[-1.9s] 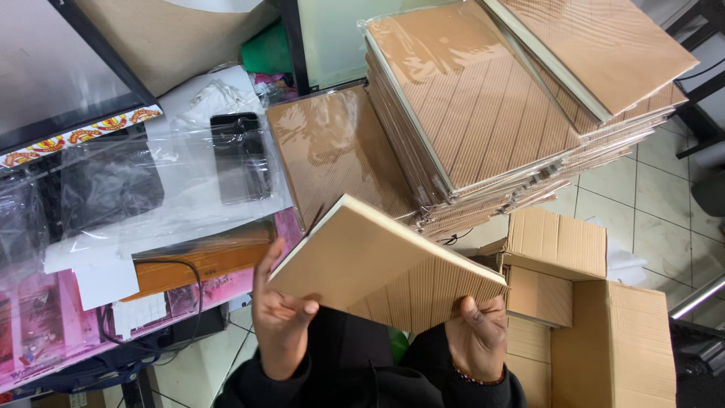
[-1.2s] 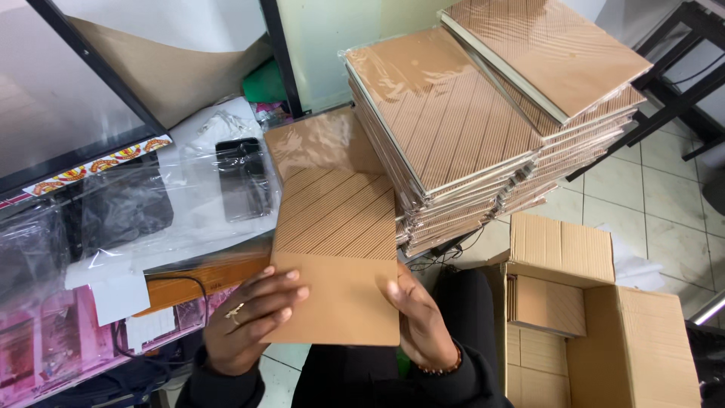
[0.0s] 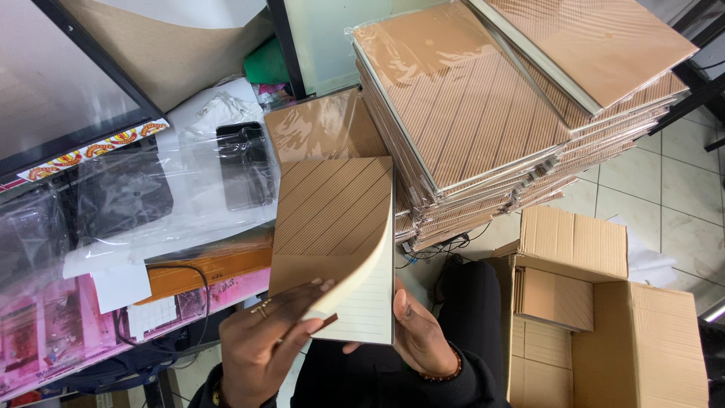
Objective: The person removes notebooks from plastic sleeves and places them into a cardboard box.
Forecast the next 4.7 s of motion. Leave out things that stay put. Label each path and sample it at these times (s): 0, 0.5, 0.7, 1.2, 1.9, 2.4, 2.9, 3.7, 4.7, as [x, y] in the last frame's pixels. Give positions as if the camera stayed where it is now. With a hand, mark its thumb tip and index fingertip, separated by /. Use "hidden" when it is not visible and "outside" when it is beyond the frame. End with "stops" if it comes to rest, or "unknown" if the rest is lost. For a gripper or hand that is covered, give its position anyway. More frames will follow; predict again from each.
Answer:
tan striped notebook: [335, 247] [317, 244] [315, 245] [325, 246] [323, 240] [329, 238] [336, 257] [351, 280] [453, 321]
left hand: [314, 319]/[319, 291] [207, 313]/[221, 314] [205, 320]/[197, 307] [289, 330]/[309, 303] [336, 332]/[341, 332] [290, 335]/[286, 333] [262, 301]/[275, 274] [311, 315]/[305, 304] [417, 331]/[397, 284]
right hand: [396, 297]/[357, 274] [384, 293]/[357, 270] [385, 292]/[358, 272] [395, 289]/[345, 276] [378, 272]/[351, 257] [380, 272]/[360, 255] [386, 283]/[365, 265] [399, 304]/[389, 284] [518, 365]/[500, 340]

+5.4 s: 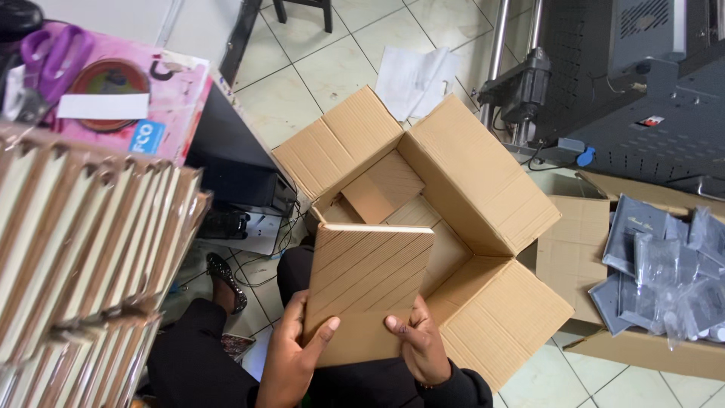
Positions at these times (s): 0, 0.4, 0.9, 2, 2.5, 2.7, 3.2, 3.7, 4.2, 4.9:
tan striped notebook: [366, 292] [397, 231] [405, 204] [384, 186] [385, 180] [385, 173] [385, 181] stops
left hand: [334, 318]/[329, 296] [356, 261]/[350, 247] [380, 224]/[374, 221] [381, 215]/[355, 213] [376, 202]/[358, 205] [370, 192]/[357, 199] [364, 194]/[354, 197] [342, 200]/[338, 191] [232, 353]/[261, 312] outside
right hand: [389, 318]/[389, 283] [414, 259]/[415, 238] [462, 213]/[443, 208] [387, 208]/[407, 200] [387, 200]/[413, 197] [369, 194]/[391, 172] [377, 179]/[392, 155] [359, 234]/[367, 208] [323, 242]/[320, 225] outside

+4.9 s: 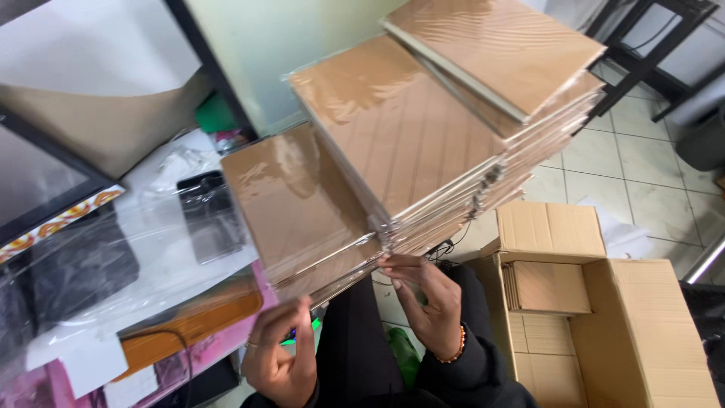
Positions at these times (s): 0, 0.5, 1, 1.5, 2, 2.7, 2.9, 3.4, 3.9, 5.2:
tan striped notebook: [298, 204] [287, 200] [284, 211] [275, 239] [276, 237] [280, 243] [285, 246] [290, 240] [294, 243] [302, 298]
clear plastic sleeve: [298, 204] [287, 200] [284, 211] [275, 239] [276, 237] [280, 243] [285, 246] [290, 240] [297, 247] [305, 298]
left hand: [304, 309]/[304, 304] [282, 283]/[261, 276] [269, 289]/[276, 289] [304, 327]/[314, 329] [299, 334]/[297, 314] [252, 290]/[277, 291] [255, 286]/[278, 292] [258, 278]/[286, 259] [253, 272]/[281, 264] [206, 343]/[190, 324]
right hand: [394, 278]/[384, 274] [334, 281]/[324, 272] [328, 294]/[318, 286] [325, 319]/[305, 304] [306, 306]/[299, 315] [322, 361]/[311, 348] [311, 358]/[299, 339] [332, 299]/[338, 293] [347, 328]/[345, 323] [393, 303]/[383, 297]

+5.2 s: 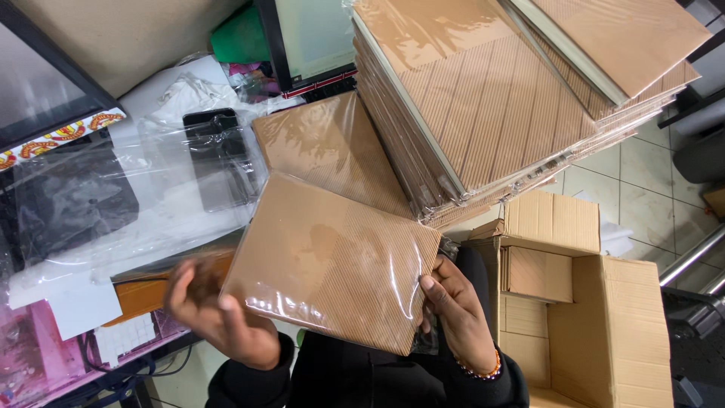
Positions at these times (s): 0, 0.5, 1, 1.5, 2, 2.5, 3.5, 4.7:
tan striped notebook: [333, 263] [344, 263] [345, 275] [342, 275] [354, 273] [346, 294] [370, 288] [376, 271]
clear plastic sleeve: [336, 263] [343, 263] [342, 275] [335, 273] [324, 267] [320, 291] [331, 285] [280, 250]
left hand: [229, 300]/[208, 277] [241, 286]/[245, 282] [241, 278]/[239, 281] [228, 272]/[231, 280] [214, 257]/[216, 266] [210, 245]/[237, 230] [224, 256]/[227, 235] [205, 310]/[208, 259]
right hand: [425, 278]/[410, 270] [423, 282]/[412, 252] [424, 285]/[413, 254] [425, 290]/[416, 264] [440, 291]/[432, 273] [434, 281]/[424, 280] [462, 273]/[450, 267] [451, 293]/[458, 266]

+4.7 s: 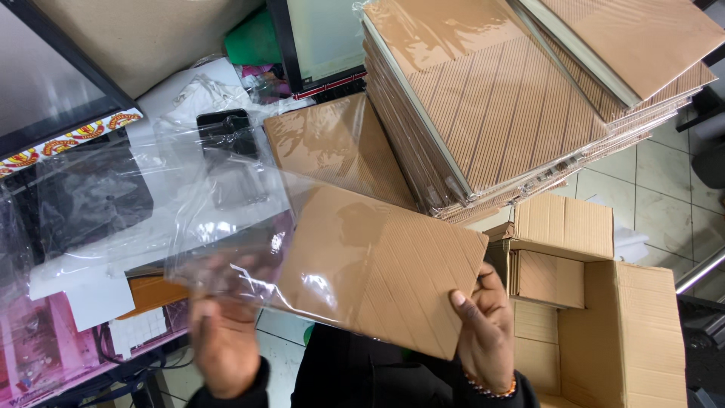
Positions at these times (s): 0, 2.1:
tan striped notebook: [383, 272] [391, 291]
clear plastic sleeve: [289, 249] [160, 189]
left hand: [215, 306]/[219, 257] [351, 349]/[348, 320]
right hand: [458, 296]/[465, 269] [456, 321]/[461, 286]

